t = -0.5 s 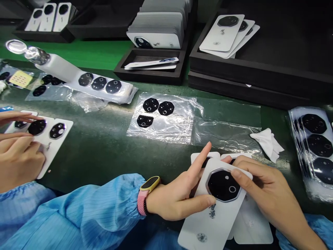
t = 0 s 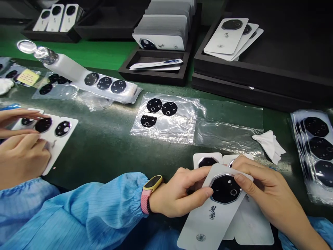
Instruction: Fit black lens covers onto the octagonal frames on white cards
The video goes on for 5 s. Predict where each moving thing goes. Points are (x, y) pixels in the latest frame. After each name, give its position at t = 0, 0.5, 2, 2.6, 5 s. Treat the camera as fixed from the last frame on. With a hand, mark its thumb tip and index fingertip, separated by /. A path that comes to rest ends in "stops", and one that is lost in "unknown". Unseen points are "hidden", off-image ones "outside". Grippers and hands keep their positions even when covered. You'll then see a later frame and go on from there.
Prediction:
black octagonal lens cover: (225, 189) (221, 196) (218, 188) (218, 197) (194, 158)
white card with octagonal frame: (214, 210) (211, 214) (211, 214) (215, 217) (191, 192)
left hand: (213, 191)/(231, 182) (210, 191)/(210, 203) (219, 175)/(212, 187) (211, 196)/(215, 192) (188, 135)/(199, 131)
right hand: (231, 169)/(233, 191) (229, 179)/(231, 196) (229, 183)/(229, 193) (224, 195)/(223, 202) (191, 205)/(188, 199)

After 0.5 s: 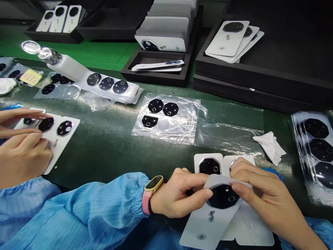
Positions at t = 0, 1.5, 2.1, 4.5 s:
black octagonal lens cover: (223, 196) (219, 189) (219, 197) (195, 158)
white card with octagonal frame: (212, 214) (213, 214) (216, 217) (192, 193)
left hand: (211, 191)/(211, 203) (220, 175)/(213, 187) (212, 196)/(216, 193) (189, 135)/(200, 132)
right hand: (231, 179)/(232, 196) (230, 184)/(230, 193) (225, 196)/(225, 203) (192, 206)/(189, 199)

